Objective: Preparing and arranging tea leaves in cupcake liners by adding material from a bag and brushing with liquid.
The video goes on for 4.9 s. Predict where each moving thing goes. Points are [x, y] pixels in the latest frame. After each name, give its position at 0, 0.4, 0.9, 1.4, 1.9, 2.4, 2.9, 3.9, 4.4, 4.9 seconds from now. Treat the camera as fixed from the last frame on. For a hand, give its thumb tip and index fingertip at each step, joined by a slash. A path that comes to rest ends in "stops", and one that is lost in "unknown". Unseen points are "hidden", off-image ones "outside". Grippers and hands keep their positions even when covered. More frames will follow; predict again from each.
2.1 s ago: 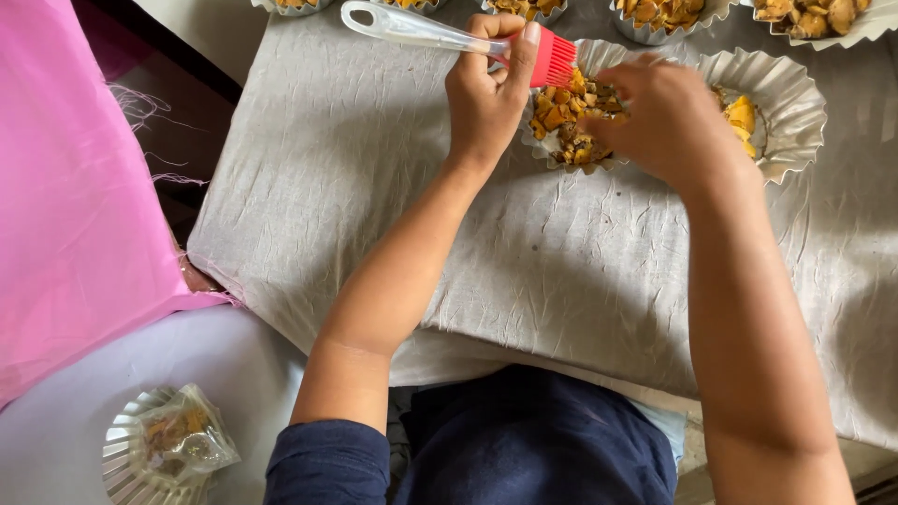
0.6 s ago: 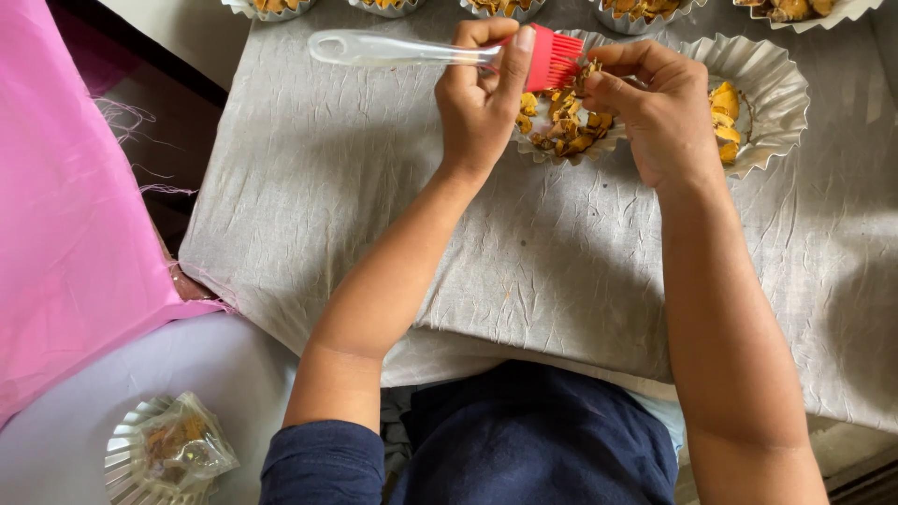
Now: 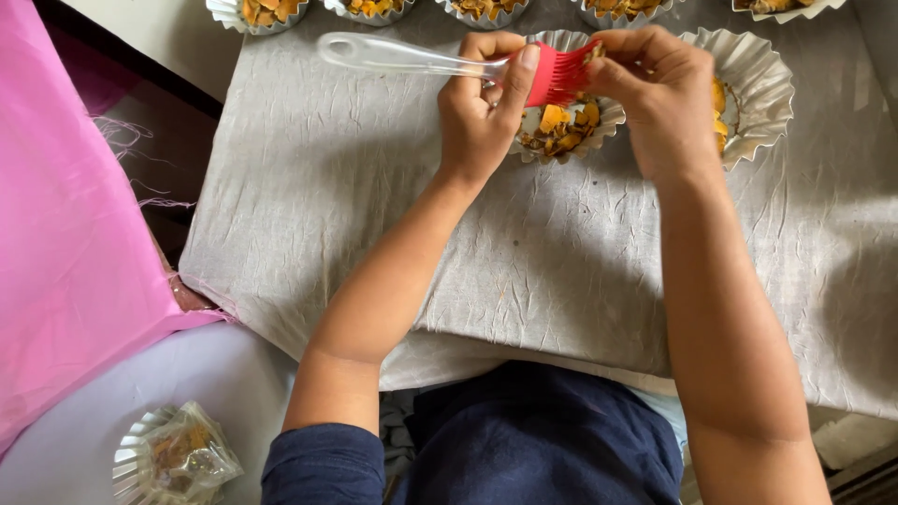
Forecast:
red silicone brush with clear handle: [457, 66] [445, 62] [431, 57] [460, 71] [446, 63] [425, 57] [424, 55] [456, 79] [446, 60] [443, 55]
pinch of dried orange slices: hidden hidden hidden [590, 88] [643, 56] hidden hidden hidden hidden hidden
pinch of dried orange slices: hidden hidden hidden hidden hidden hidden hidden [583, 68] [716, 40] hidden
left hand: [528, 61]/[522, 52] [518, 55]/[511, 47] [499, 46]/[495, 39] [527, 63]/[520, 56] [516, 55]/[509, 47] [494, 43]/[488, 35] [492, 42]/[484, 36] [523, 67]/[517, 53] [516, 55]/[509, 49] [514, 50]/[507, 46]
right hand: [589, 67]/[594, 49] [682, 78]/[678, 48] [565, 120]/[550, 114] [592, 89]/[592, 84] [654, 66]/[652, 46] [640, 64]/[649, 54] [549, 111]/[552, 100] [587, 58]/[578, 43] [726, 23]/[715, 13] [695, 56]/[687, 39]

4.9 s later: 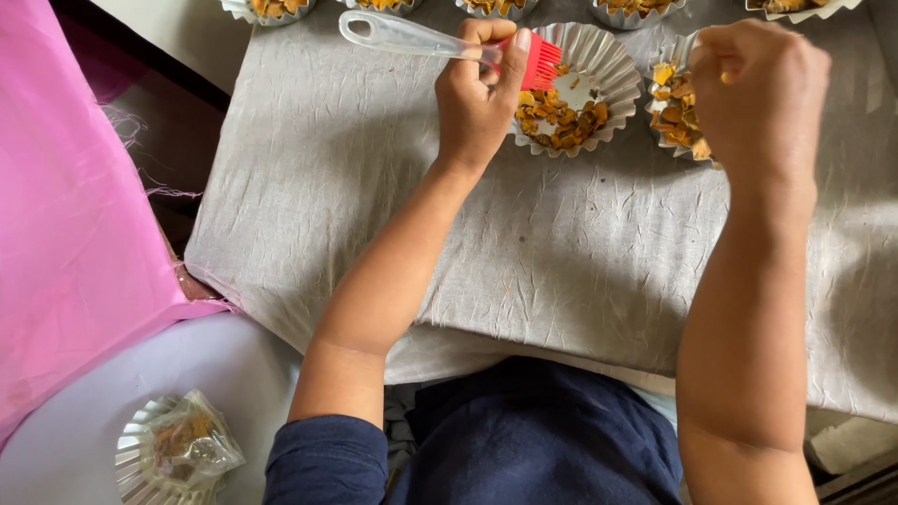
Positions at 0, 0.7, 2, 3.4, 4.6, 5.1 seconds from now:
red silicone brush with clear handle: [452, 46] [445, 46] [454, 58] [427, 45] [461, 53] [448, 47]
pinch of dried orange slices: hidden hidden hidden hidden [594, 65] [715, 43]
left hand: [524, 43]/[516, 39] [512, 41]/[507, 37] [524, 48]/[519, 42] [498, 32]/[493, 26] [528, 50]/[524, 43] [523, 43]/[517, 40]
right hand: [706, 51]/[699, 34] [573, 144]/[581, 134] [595, 79]/[594, 61] [593, 99]/[597, 61] [595, 69]/[596, 61] [711, 52]/[716, 36]

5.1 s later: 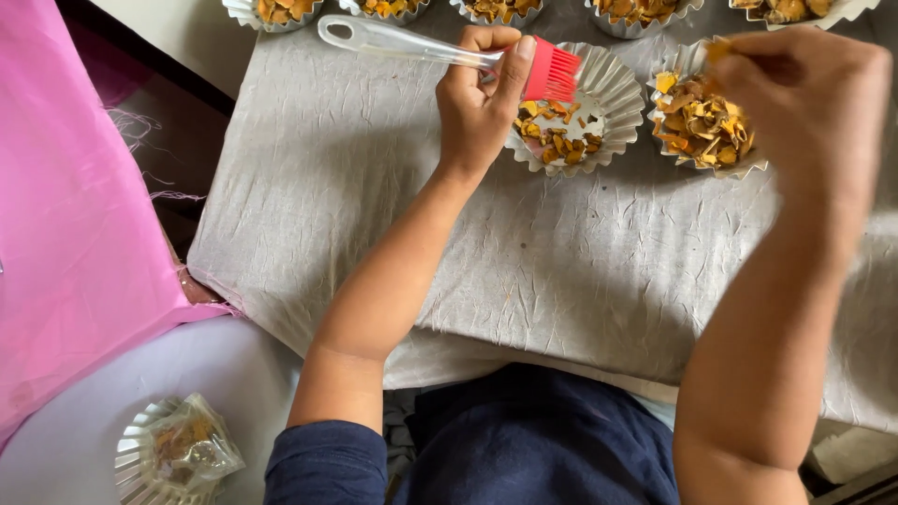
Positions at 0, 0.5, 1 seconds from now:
red silicone brush with clear handle: [452, 53] [435, 46] [439, 35]
left hand: [527, 51]/[521, 47] [506, 41]/[500, 35] [507, 40]/[501, 45]
right hand: [715, 61]/[720, 45] [645, 86]/[651, 62] [541, 138]/[536, 112]

